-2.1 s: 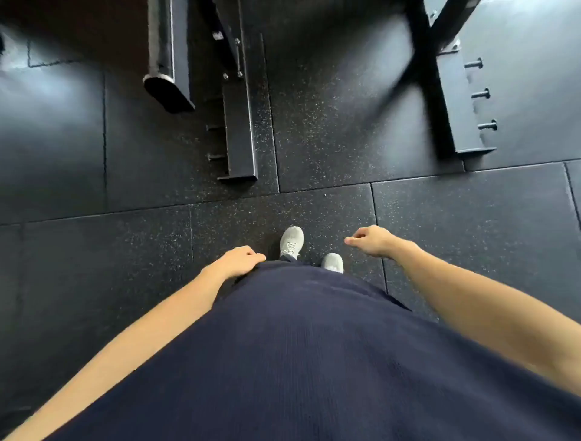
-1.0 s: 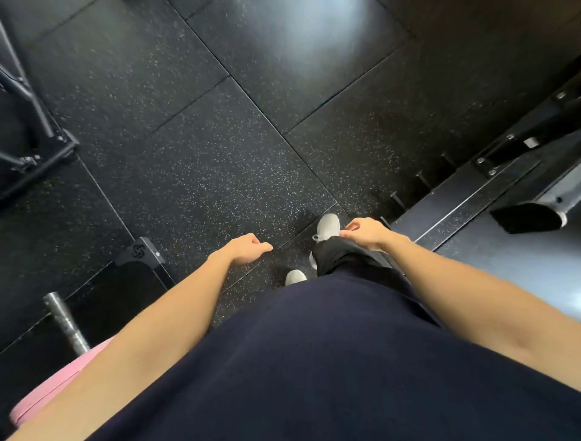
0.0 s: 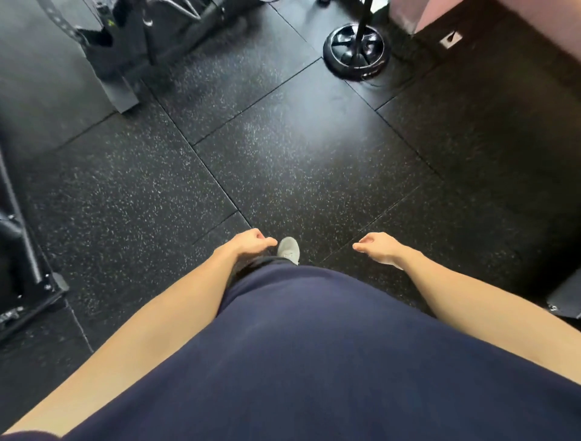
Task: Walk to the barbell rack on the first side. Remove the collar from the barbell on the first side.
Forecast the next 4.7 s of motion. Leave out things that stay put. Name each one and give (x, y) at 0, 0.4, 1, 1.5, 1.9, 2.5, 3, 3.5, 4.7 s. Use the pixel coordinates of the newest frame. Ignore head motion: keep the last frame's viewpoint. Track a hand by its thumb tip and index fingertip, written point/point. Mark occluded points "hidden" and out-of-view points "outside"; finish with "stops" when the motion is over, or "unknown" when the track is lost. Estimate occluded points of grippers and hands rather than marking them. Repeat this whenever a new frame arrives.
left hand: (277, 236)/(263, 243) (294, 124)/(281, 130) (395, 28)/(384, 32) (470, 31)/(466, 38) (469, 56)/(470, 65) outside unknown
right hand: (352, 241)/(358, 242) (350, 133)/(355, 140) (433, 53)/(431, 74) (468, 69)/(453, 90) (425, 90)/(415, 113) outside unknown

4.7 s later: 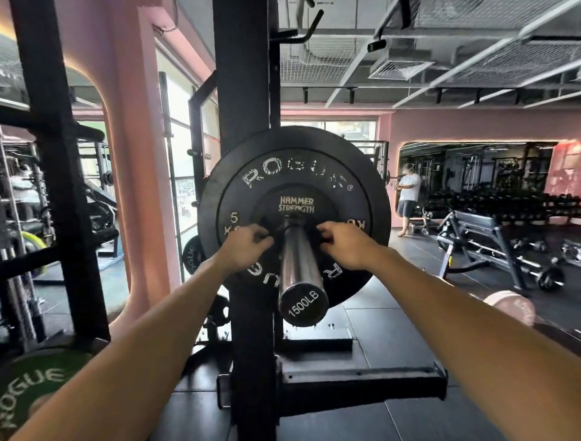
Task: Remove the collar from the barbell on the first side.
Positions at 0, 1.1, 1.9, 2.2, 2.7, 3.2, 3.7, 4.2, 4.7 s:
black barbell collar: (295, 234) (298, 234) (296, 229) (296, 228) (300, 231) (301, 236) (303, 282) (364, 432) outside
left hand: (271, 237)/(266, 232) (282, 223)/(279, 230) (286, 210)/(278, 222) (298, 207)/(280, 218) (296, 214)/(280, 220) (297, 220)/(278, 233) (305, 253)/(285, 261) outside/(316, 364) outside/(576, 433)
right hand: (322, 246)/(317, 227) (326, 262)/(312, 251) (304, 210)/(313, 232) (299, 210)/(307, 229) (323, 217)/(317, 234) (325, 229)/(323, 249) (344, 255)/(341, 292) (428, 358)/(431, 392) outside

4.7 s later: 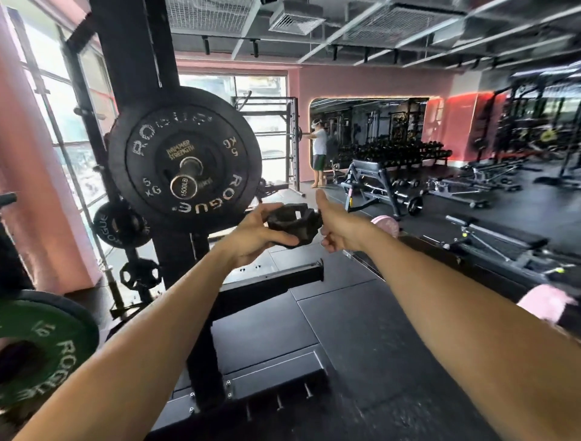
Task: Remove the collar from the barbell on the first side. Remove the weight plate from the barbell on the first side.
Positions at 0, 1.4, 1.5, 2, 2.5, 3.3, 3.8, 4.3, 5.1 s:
black barbell collar: (293, 225) (306, 245) (306, 251) (305, 264) stops
left hand: (296, 247)/(290, 211) (308, 251)/(301, 240) (307, 256)/(301, 246) (306, 268)/(300, 258) (303, 261)/(296, 253) (285, 264)/(271, 249) (204, 248)/(184, 226) (152, 189)/(139, 172) (168, 162)/(156, 152)
right hand: (319, 189)/(314, 221) (311, 237)/(313, 242) (312, 245)/(313, 250) (312, 261)/(312, 265) (313, 256)/(315, 254) (292, 262)/(292, 244) (229, 239)/(233, 213) (222, 179)/(230, 163) (216, 172)/(224, 162)

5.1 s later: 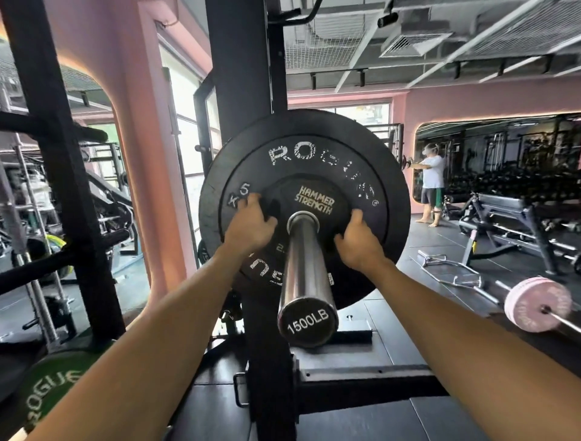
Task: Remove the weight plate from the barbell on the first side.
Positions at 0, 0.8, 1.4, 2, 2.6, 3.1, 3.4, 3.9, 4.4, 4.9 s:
small black 2.5 kg Hammer Strength plate: (303, 221) (305, 253) outside hidden hidden outside outside outside (2, 118) (46, 125)
left hand: (271, 218)/(257, 202) (253, 247)/(246, 218) (143, 430)/(139, 373) unknown
right hand: (338, 235)/(351, 218) (360, 251)/(367, 223) outside/(432, 360) unknown

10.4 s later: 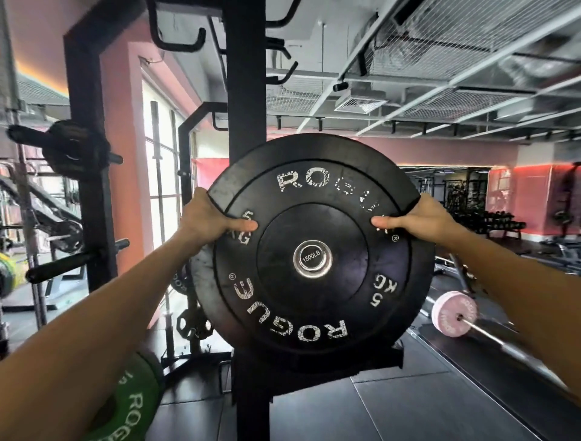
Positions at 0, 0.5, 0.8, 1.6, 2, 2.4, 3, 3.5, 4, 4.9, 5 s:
large black 5 kg Rogue plate: (312, 258) (255, 276) (125, 293) outside outside (17, 270) (66, 263) (88, 253) (82, 252) outside outside
left hand: (258, 225)/(228, 202) (141, 227)/(113, 192) outside outside outside outside (13, 246)/outside (47, 240)/(30, 225) (44, 240)/(24, 222) outside outside
right hand: (373, 224)/(380, 205) (338, 229)/(352, 205) (202, 228)/(248, 216) outside outside/(40, 229) (35, 241)/(76, 232) (83, 242)/(130, 233) (113, 237)/(145, 224) (105, 240)/(143, 223) (41, 256)/(79, 228) (30, 269)/(73, 237)

